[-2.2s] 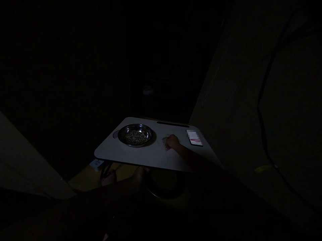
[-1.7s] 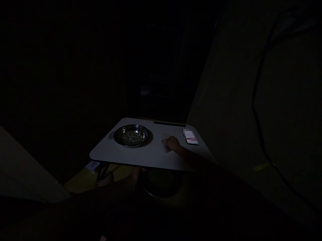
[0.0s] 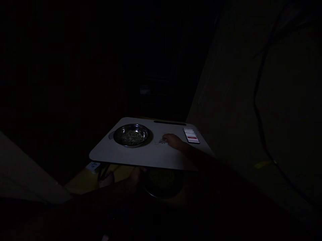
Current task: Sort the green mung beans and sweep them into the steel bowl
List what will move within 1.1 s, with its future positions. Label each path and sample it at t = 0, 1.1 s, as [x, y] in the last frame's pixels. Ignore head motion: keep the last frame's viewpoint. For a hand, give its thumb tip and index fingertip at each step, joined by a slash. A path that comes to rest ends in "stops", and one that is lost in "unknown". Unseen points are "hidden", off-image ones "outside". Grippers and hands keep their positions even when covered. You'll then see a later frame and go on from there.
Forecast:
right hand: [166, 141]/[163, 141] [172, 141]/[170, 140]

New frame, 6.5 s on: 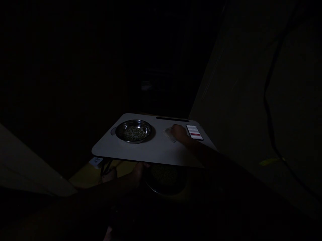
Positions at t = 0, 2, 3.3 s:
right hand: [171, 131]/[172, 130] [173, 139]/[172, 140] [171, 138]/[170, 137]

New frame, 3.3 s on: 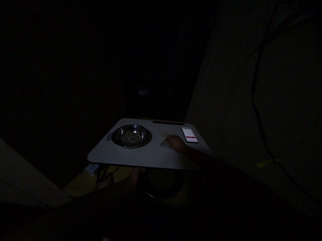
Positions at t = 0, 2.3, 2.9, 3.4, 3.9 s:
small translucent plastic scraper: [165, 143] [167, 140] [165, 140] [173, 138] [167, 136]
right hand: [167, 142]/[166, 141] [168, 135]/[167, 135] [167, 137]/[170, 137] [176, 134]/[176, 135] [168, 133]/[170, 134]

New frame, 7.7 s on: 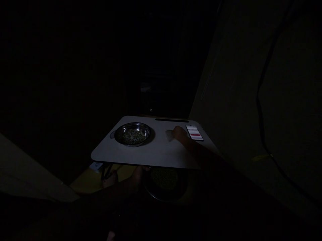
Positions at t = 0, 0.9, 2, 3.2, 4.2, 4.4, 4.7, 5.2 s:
small translucent plastic scraper: [170, 135] [177, 132] [171, 134] hidden hidden [176, 132] [178, 131] [166, 136]
left hand: [143, 170]/[138, 173] [147, 169]/[145, 170] [145, 169]/[145, 169] [150, 169]/[150, 169] [150, 169]/[152, 170] unknown
right hand: [172, 132]/[175, 133] [179, 129]/[181, 130] [172, 131]/[175, 131] unknown

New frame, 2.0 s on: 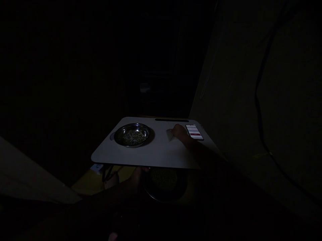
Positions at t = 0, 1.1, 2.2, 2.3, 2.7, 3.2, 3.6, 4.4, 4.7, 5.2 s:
small translucent plastic scraper: [170, 134] hidden hidden [175, 132] [177, 131] [165, 136] [169, 135] [178, 132] [170, 133] [168, 133]
left hand: [145, 170]/[145, 170] [150, 170]/[150, 170] [150, 170]/[151, 171] unknown

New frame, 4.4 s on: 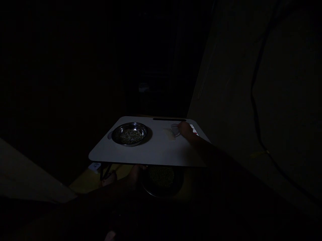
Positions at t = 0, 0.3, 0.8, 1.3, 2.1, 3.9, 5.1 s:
small translucent plastic scraper: [176, 131] [168, 132] [166, 132] [172, 131] [170, 136] [175, 133] [174, 134]
right hand: [178, 126]/[179, 128] [171, 128]/[172, 129] [169, 128]/[171, 129] [173, 126]/[176, 128] [171, 133]/[173, 133] [177, 128]/[178, 129] [176, 129]/[177, 131]

